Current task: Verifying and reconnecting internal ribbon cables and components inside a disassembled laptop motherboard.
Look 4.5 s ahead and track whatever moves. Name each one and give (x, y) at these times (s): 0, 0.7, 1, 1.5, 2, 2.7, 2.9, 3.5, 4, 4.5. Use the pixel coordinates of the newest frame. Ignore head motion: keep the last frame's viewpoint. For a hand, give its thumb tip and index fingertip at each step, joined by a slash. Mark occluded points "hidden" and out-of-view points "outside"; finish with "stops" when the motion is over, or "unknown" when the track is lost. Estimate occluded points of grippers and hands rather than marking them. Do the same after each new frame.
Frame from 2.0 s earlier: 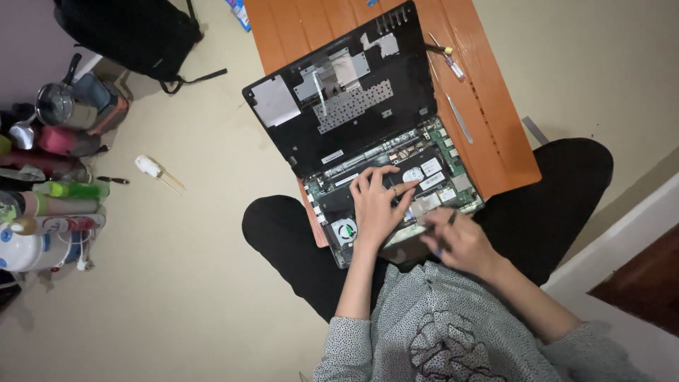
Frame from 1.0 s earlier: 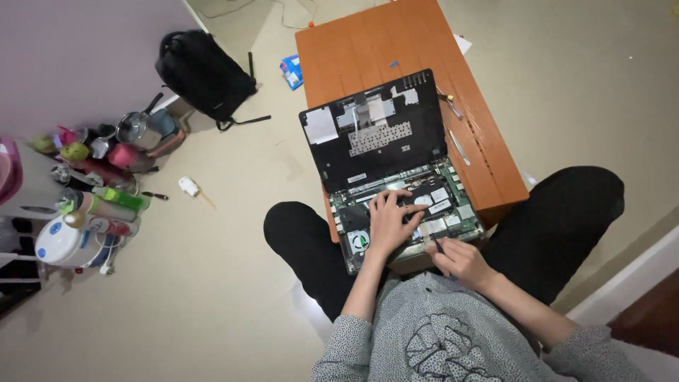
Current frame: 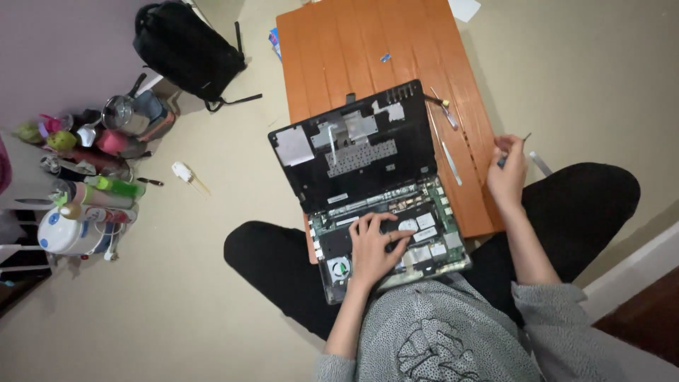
black precision screwdriver with blue cap: (511, 152) (519, 152) (438, 186) (424, 194) (417, 200) (410, 201) (411, 203) (407, 203) (404, 204) (404, 209)
left hand: (408, 241)/(412, 235) (368, 213)/(372, 202) (381, 212)/(383, 203) (377, 211)/(384, 203) (393, 217)/(392, 205) (367, 209)/(376, 196) (379, 207)/(384, 193) (398, 213)/(400, 206) (402, 212)/(396, 214) (398, 212)/(401, 207)
right hand: (497, 151)/(503, 139) (517, 144)/(512, 133) (428, 179)/(415, 181) (408, 195)/(408, 193) (406, 201)/(407, 200) (405, 198)/(402, 199) (409, 198)/(402, 201) (407, 203)/(400, 204) (399, 207)/(399, 205) (403, 209)/(399, 210)

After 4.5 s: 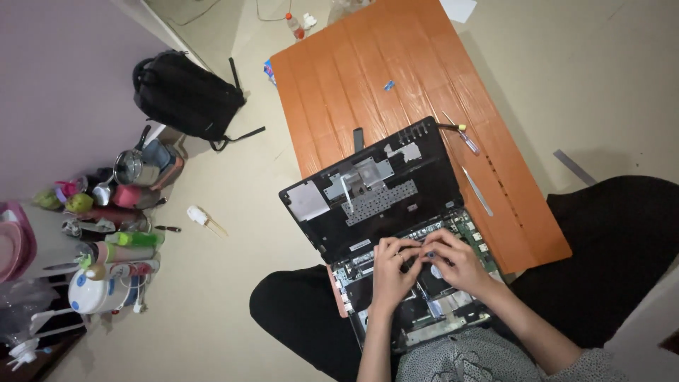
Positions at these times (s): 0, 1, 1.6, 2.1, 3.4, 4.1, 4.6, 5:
black precision screwdriver with blue cap: (428, 254) (425, 257) (425, 255) (433, 254) (427, 255) (411, 229) (403, 233) (406, 237)
left hand: (421, 259)/(424, 254) (426, 262)/(416, 267) (426, 264)/(418, 265) (423, 261)/(426, 255) (424, 260)/(420, 259) (393, 241)/(391, 236) (379, 245)/(380, 236) (381, 249)/(390, 244)
right hand: (426, 253)/(422, 255) (430, 253)/(421, 255) (423, 259)/(422, 253) (433, 252)/(424, 250) (421, 259)/(420, 252) (434, 243)/(439, 224) (442, 236)/(440, 222) (457, 226)/(456, 218)

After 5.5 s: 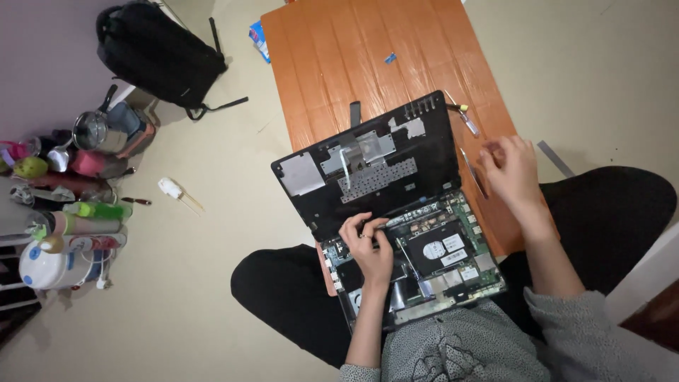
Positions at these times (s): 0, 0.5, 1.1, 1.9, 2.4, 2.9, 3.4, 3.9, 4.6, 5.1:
black precision screwdriver with yellow cap: (455, 107) (455, 107) (455, 107) (455, 107) (455, 107) (455, 107) (455, 107) (446, 98) (460, 187) (439, 210)
left hand: (374, 230)/(389, 224) (368, 228)/(379, 222) (368, 240)/(373, 226) (373, 243)/(380, 233) (374, 238)/(382, 236) (370, 231)/(379, 228) (369, 230)/(379, 227) (366, 234)/(371, 224) (377, 223)/(382, 219) (381, 224)/(389, 222)
right hand: (480, 154)/(486, 149) (413, 257)/(415, 255) (408, 269)/(420, 265) (408, 268)/(417, 267) (402, 272)/(416, 270) (403, 262)/(415, 264) (471, 122)/(477, 114) (454, 102)/(455, 98) (456, 185)/(453, 184) (443, 207)/(439, 207)

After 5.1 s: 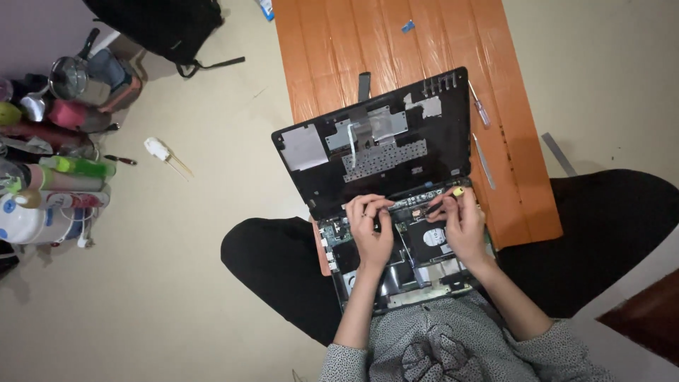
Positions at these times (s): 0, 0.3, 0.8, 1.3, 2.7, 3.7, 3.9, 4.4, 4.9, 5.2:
black precision screwdriver with yellow cap: (446, 198) (439, 205) (435, 210) (435, 212) (438, 217) (439, 218) (440, 219) (430, 217) stops
screwdriver with clear blue handle: (414, 266) (414, 266) (414, 266) (414, 266) (414, 266) (414, 266) (414, 266) (410, 273) (406, 278) (407, 271)
left hand: (384, 208)/(393, 206) (385, 209)/(396, 207) (383, 208)/(395, 206) (382, 207)/(393, 206) (424, 221)/(420, 219) (423, 223)/(419, 222) (424, 225)/(420, 226) (427, 225)/(421, 227) (421, 227)/(416, 220) (402, 228)/(409, 219)
right hand: (450, 195)/(445, 195) (445, 200)/(440, 200) (438, 205)/(432, 208) (433, 212)/(431, 213) (426, 221)/(427, 217) (429, 218)/(431, 225) (432, 217)/(431, 225) (429, 215)/(422, 219) (433, 214)/(425, 211) (433, 216)/(424, 213)

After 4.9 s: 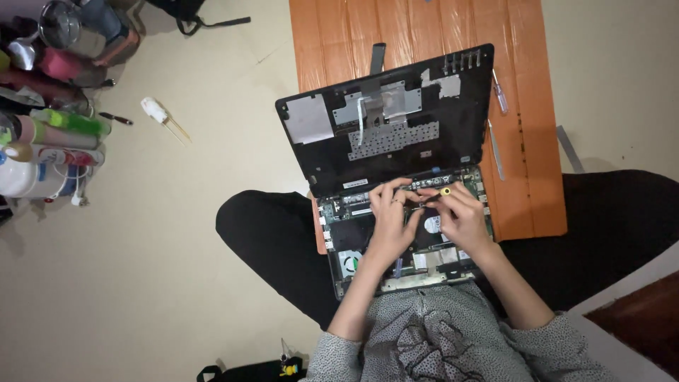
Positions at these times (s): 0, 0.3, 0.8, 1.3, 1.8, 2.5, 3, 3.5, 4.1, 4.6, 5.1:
black precision screwdriver with yellow cap: (433, 198) (436, 199) (433, 199) (451, 173) (400, 203) (388, 203) (375, 201) stops
screwdriver with clear purple handle: (500, 94) (500, 94) (500, 94) (500, 94) (500, 94) (510, 99) (508, 166) (492, 202) (451, 209) (452, 209) (479, 129)
left hand: (422, 211)/(417, 203) (402, 211)/(410, 201) (400, 204)/(410, 198) (399, 202)/(407, 195) (396, 207)/(403, 193) (383, 214)/(395, 195) stops
right hand: (434, 199)/(427, 195) (434, 201)/(426, 197) (434, 202)/(424, 198) (458, 183)/(455, 174) (475, 164)/(477, 143) (514, 106)/(515, 107) (527, 180)/(503, 163) (482, 209)/(475, 206) (460, 218)/(452, 208) (461, 218)/(455, 208) (497, 144)/(490, 133)

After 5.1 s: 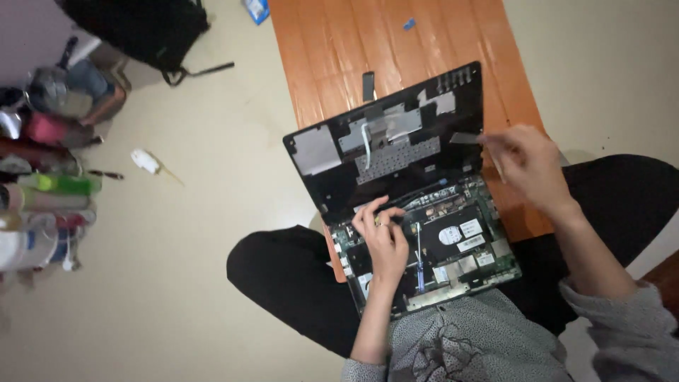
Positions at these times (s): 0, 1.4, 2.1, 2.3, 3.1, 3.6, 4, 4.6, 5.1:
black precision screwdriver with blue cap: (422, 190) (422, 190) (422, 190) (418, 188) (478, 206) (458, 208) (463, 203) (458, 220) hidden
left hand: (393, 229)/(403, 216) (386, 220)/(397, 215) (386, 218)/(398, 208) (378, 221)/(385, 204) (395, 215)/(398, 211) (385, 218)/(394, 210) (383, 216)/(393, 209) (382, 213)/(392, 210) (361, 221)/(369, 209)
right hand: (492, 150)/(484, 141) outside (454, 214)/(436, 210) (444, 190)/(435, 186) (462, 216)/(468, 203) (465, 201)/(451, 201) (461, 204)/(460, 196) (439, 222)/(451, 216) (408, 264)/(414, 241)

